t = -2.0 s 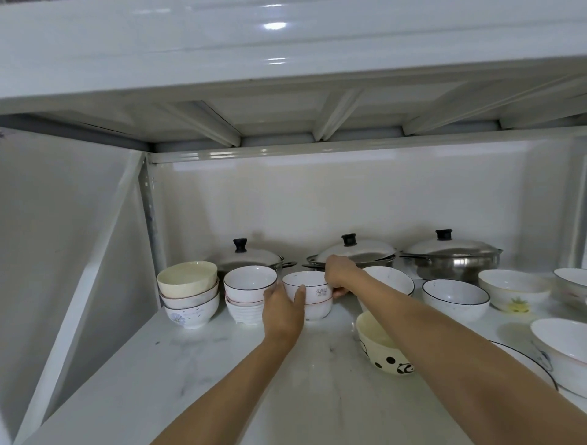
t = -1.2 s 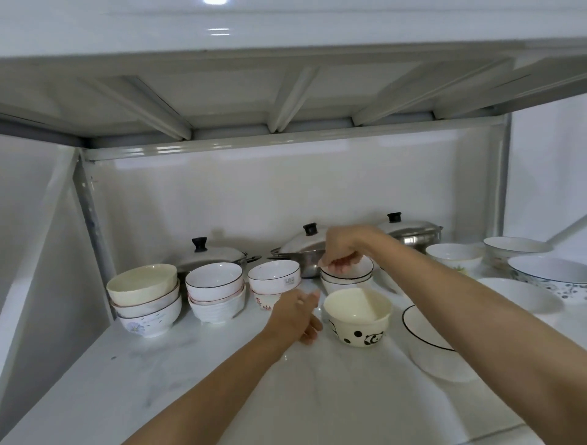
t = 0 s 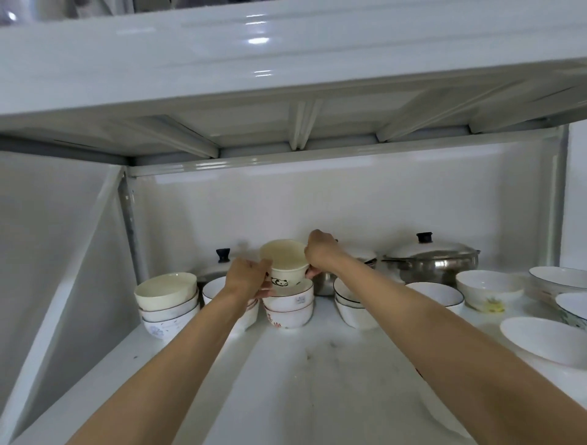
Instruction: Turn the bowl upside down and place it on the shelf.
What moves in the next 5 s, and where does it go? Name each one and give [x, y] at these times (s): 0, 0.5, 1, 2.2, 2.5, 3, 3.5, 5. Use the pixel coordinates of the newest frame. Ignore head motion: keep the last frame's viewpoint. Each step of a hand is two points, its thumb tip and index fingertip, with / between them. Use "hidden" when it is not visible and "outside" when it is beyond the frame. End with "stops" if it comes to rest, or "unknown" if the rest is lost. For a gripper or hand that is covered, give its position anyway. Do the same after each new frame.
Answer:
cream panda bowl: [285, 262] [288, 276] [286, 282] stops
white faceted bowl with black rim: [438, 407] [438, 407] [438, 407] [483, 387] [481, 387] [436, 350] [372, 262] [371, 283]
left hand: [270, 259]/[268, 274] [273, 282]/[270, 293] [272, 289]/[274, 305] [435, 363]/[420, 380] [437, 374]/[438, 389] [391, 339]/[397, 347] [350, 261]/[346, 271] [361, 267]/[351, 262]
right hand: [308, 258]/[310, 258] [316, 267]/[311, 271] [311, 271]/[308, 272] [441, 346]/[434, 346] [445, 355]/[431, 356] [417, 323]/[418, 331] [374, 244]/[378, 251] [397, 258]/[407, 265]

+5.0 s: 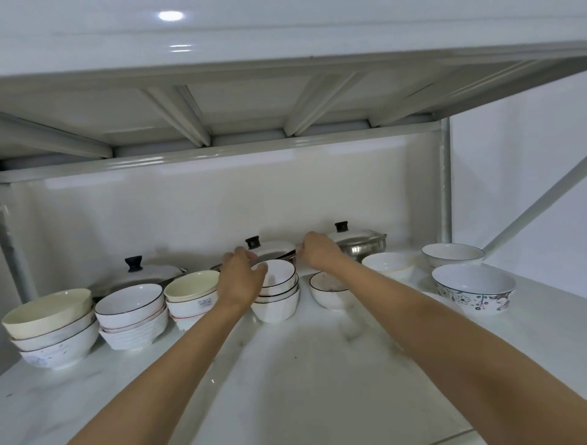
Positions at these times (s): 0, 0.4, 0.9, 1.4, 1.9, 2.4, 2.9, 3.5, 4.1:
white bowl with pink rim: [412, 328] [412, 328] [428, 323] [372, 259] [364, 260] [377, 265] [422, 254] stops
white bowl with yellow pineapple print: [389, 266] [389, 266] [389, 266] [389, 266] [389, 266] [389, 266] [389, 266] [393, 267] [346, 241]
left hand: [263, 262]/[255, 259] [367, 295]/[359, 310] [404, 328]/[391, 336] [332, 262]/[331, 267] [322, 274]/[323, 274] [315, 286]/[318, 287] [359, 256]/[357, 262] [386, 270]/[383, 277] [335, 242]/[335, 255]
right hand: [303, 250]/[311, 255] [356, 279]/[365, 280] [424, 307]/[415, 307] [358, 248]/[363, 252] [355, 251]/[350, 257] [354, 265]/[357, 266] [388, 239]/[382, 236] [406, 264]/[414, 264] [370, 231]/[366, 236]

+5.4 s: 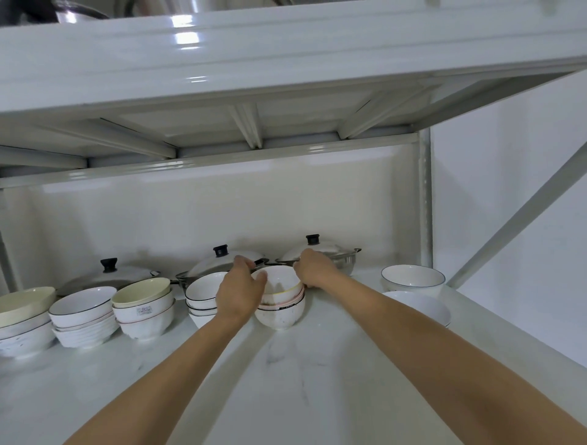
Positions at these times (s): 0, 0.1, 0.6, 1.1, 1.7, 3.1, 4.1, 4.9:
wide white bowl with thin dark rim: [413, 280] [413, 280] [413, 280] [413, 279] [407, 261] [408, 302] [336, 278] [333, 278]
large bowl with floral cartoon pattern: [424, 308] [424, 308] [424, 308] [424, 308] [424, 308] [424, 339] [338, 301] [335, 300]
left hand: [262, 271]/[252, 267] [277, 266]/[273, 266] [360, 285]/[365, 290] [388, 277]/[389, 286] [384, 255]/[385, 259] [385, 296]/[369, 310] [329, 310]/[324, 315] [308, 311]/[255, 298]
right hand: [303, 264]/[304, 272] [310, 262]/[309, 268] [393, 259]/[389, 263] [435, 278]/[435, 279] [433, 266]/[435, 266] [425, 310]/[442, 307] [359, 293]/[360, 297] [347, 287]/[344, 289]

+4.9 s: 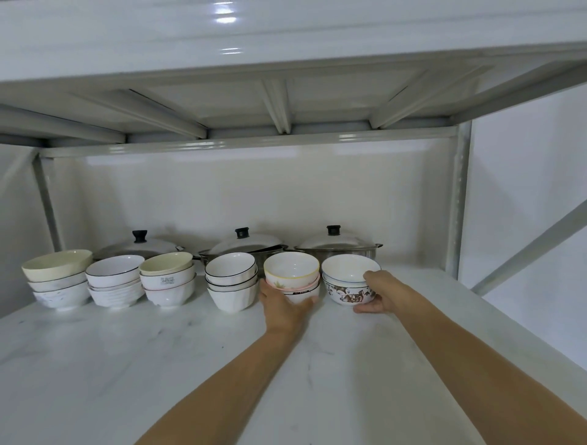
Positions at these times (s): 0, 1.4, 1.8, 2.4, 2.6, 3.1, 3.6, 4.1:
pair of stacked white bowls with red trim: [170, 287] [170, 287] [177, 284] [179, 286] [182, 286] [184, 287] [187, 286] [189, 285]
cream panda bowl: [166, 264] [166, 264] [171, 264] [174, 265] [176, 265] [178, 266] stops
white bowl with pink rim: [294, 287] [281, 286] [288, 282] stops
round white bowl with black rim: [300, 296] [274, 298] [275, 295] stops
left hand: [322, 299]/[271, 281] [242, 304]/[230, 303] [177, 293]/[142, 298] [184, 287]/[148, 285] [183, 291]/[147, 286] [182, 292]/[149, 285] [182, 294]/[146, 285] [176, 297]/[160, 297]
right hand: [363, 281]/[360, 282] [287, 279]/[293, 301] [276, 293]/[287, 313] [227, 302]/[244, 308] [221, 297]/[243, 303] [213, 294]/[234, 303] [221, 296]/[236, 308] [267, 292]/[277, 308]

